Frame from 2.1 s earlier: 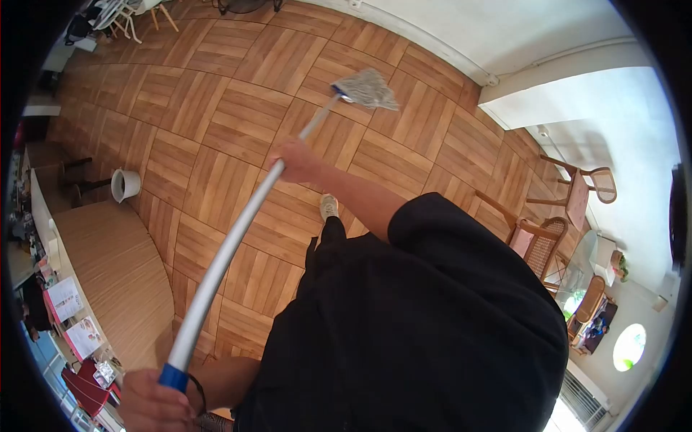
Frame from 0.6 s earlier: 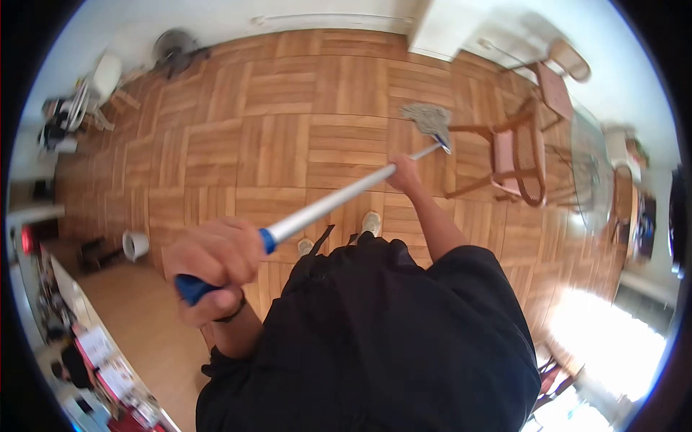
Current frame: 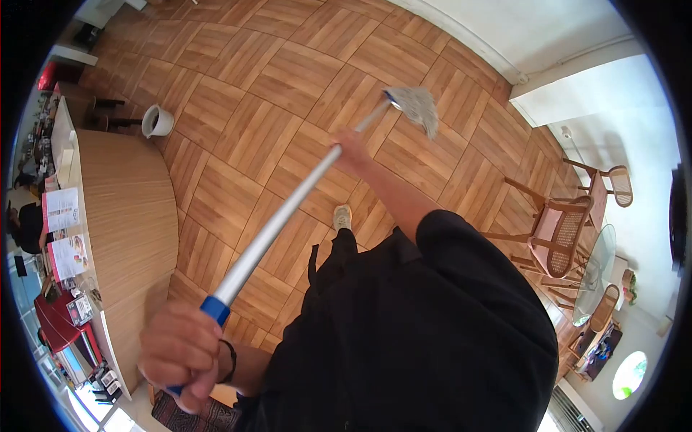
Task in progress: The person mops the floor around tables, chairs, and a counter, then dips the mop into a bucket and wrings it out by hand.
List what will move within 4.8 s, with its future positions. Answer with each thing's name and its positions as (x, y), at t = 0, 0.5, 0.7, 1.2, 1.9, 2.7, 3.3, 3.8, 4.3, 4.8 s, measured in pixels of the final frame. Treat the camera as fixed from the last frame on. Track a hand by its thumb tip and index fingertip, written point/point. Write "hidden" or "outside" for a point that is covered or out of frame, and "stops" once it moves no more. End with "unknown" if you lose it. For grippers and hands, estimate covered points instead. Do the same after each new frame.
string mop with silver handle and blue grip: (328, 161) (315, 251) (415, 276) (508, 307) (370, 295) (275, 354) (418, 387) (372, 412) (210, 389) (199, 405)
left hand: (205, 381)/(191, 374) outside outside (477, 418)/(475, 414) outside outside outside outside outside outside
right hand: (330, 154)/(335, 151) (297, 221)/(301, 214) (366, 237)/(366, 229) (475, 269)/(479, 266) (368, 241)/(375, 241) (278, 301)/(278, 295) (404, 337)/(411, 334) (382, 364)/(390, 357) (219, 351)/(230, 349) (206, 386)/(206, 377)

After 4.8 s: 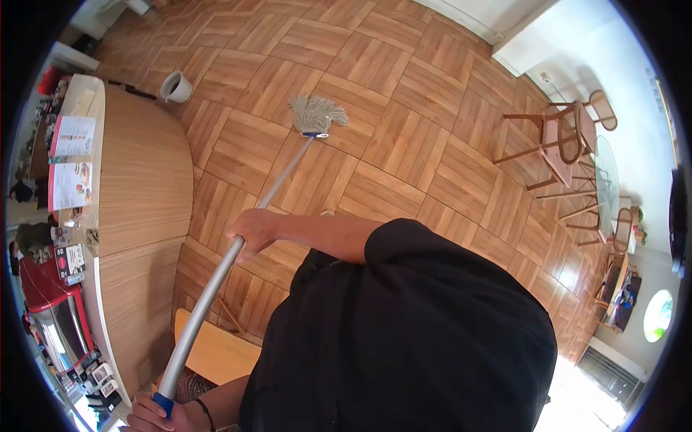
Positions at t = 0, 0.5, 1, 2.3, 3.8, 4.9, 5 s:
string mop with silver handle and blue grip: (234, 251) (420, 248) (491, 283) (197, 409) (307, 371) (380, 427) (387, 409)
left hand: outside (316, 417)/(296, 390) (482, 355)/(479, 339) outside outside outside outside
right hand: (242, 261)/(245, 240) (387, 233)/(391, 228) (468, 258)/(475, 259) (222, 389)/(216, 377) (306, 312)/(306, 305) (372, 393)/(366, 389) (375, 375)/(370, 369)

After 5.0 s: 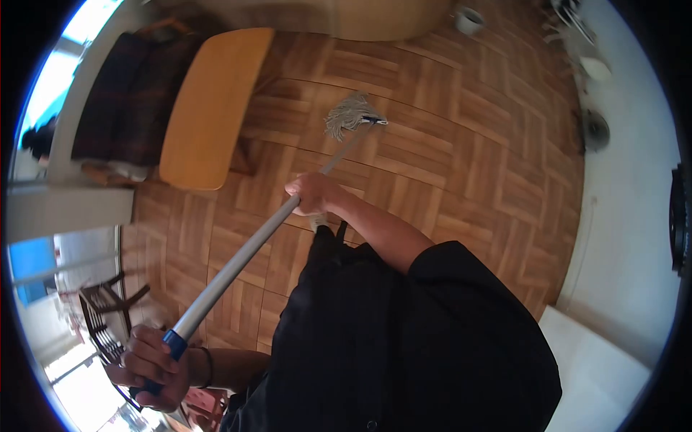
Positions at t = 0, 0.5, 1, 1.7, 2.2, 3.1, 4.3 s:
string mop with silver handle and blue grip: (287, 208) (487, 242) (381, 263) (163, 313) (220, 339) (407, 354) (193, 391)
left hand: (142, 402)/(141, 380) (487, 346)/(492, 304) (276, 387)/(265, 374) outside/(156, 428) outside outside/(324, 426) outside
right hand: (294, 207)/(302, 199) (462, 218)/(471, 220) (391, 228)/(406, 233) (188, 286)/(192, 279) (240, 301)/(245, 297) (413, 312)/(418, 312) (203, 361)/(206, 357)

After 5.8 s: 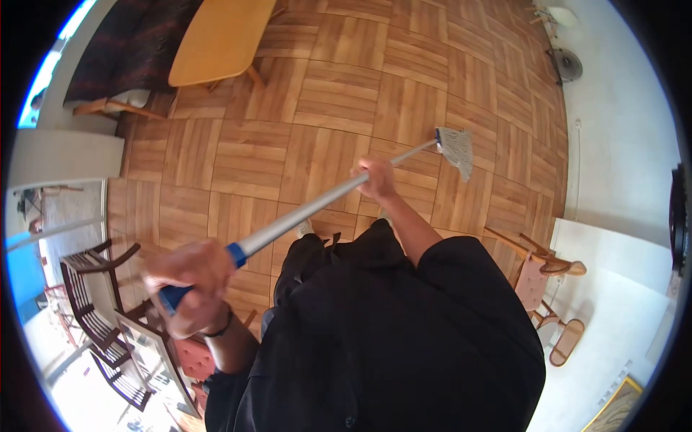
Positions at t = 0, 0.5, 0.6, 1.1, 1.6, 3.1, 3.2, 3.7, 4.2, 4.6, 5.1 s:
string mop with silver handle and blue grip: (355, 183) (150, 298) (151, 310) (251, 331) (461, 314) (197, 410) (205, 413) (276, 422) (288, 426) (213, 410) (127, 350)
left hand: (194, 302)/(182, 276) outside outside outside outside outside outside outside outside outside (95, 402)/(94, 395)
right hand: (353, 173)/(366, 176) (171, 274)/(179, 267) (174, 284)/(179, 277) (256, 293)/(260, 288) (427, 271)/(432, 268) (202, 381)/(203, 376) (212, 386)/(212, 382) (273, 388)/(278, 384) (285, 382)/(295, 377) (233, 360)/(242, 355) (170, 322)/(169, 313)

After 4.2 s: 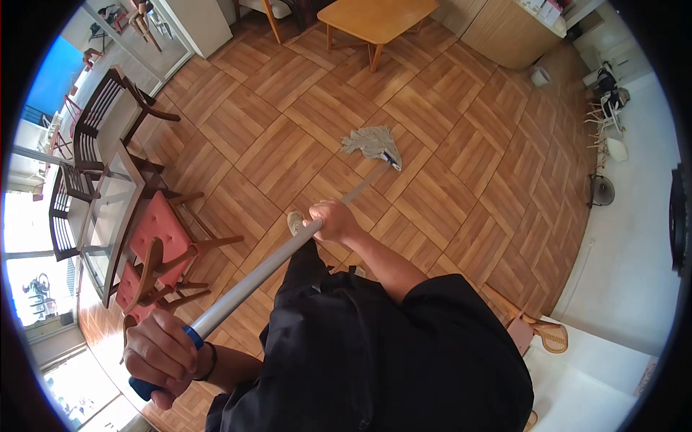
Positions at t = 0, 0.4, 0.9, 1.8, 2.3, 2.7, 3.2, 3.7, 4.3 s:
string mop with silver handle and blue grip: (306, 233) (227, 143) (194, 56) outside outside outside outside outside outside
left hand: (167, 406)/(166, 380) (64, 209)/(78, 191) (97, 49)/(105, 47) unknown
right hand: (305, 224)/(322, 223) (267, 166)/(284, 165) (232, 102)/(241, 95) (165, 12)/(173, 10) outside outside outside outside outside

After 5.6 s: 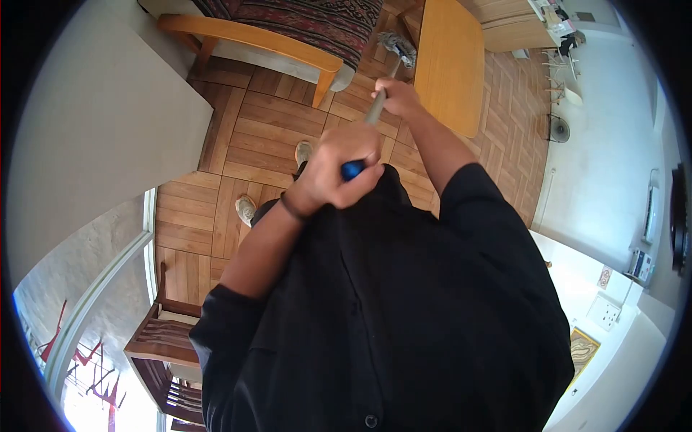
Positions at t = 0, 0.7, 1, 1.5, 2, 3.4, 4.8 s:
string mop with silver handle and blue grip: (376, 108) (275, 275) (324, 235) (403, 110) (320, 239) (341, 211) (512, 317)
left hand: (376, 170)/(359, 167) outside outside (438, 179)/(416, 180) outside (327, 423)/(310, 408) (526, 430)/(517, 424)
right hand: (373, 95)/(383, 94) (264, 221)/(294, 220) (310, 191)/(331, 188) (389, 93)/(397, 89) (299, 178)/(320, 176) (320, 155)/(331, 153) (478, 293)/(480, 289)

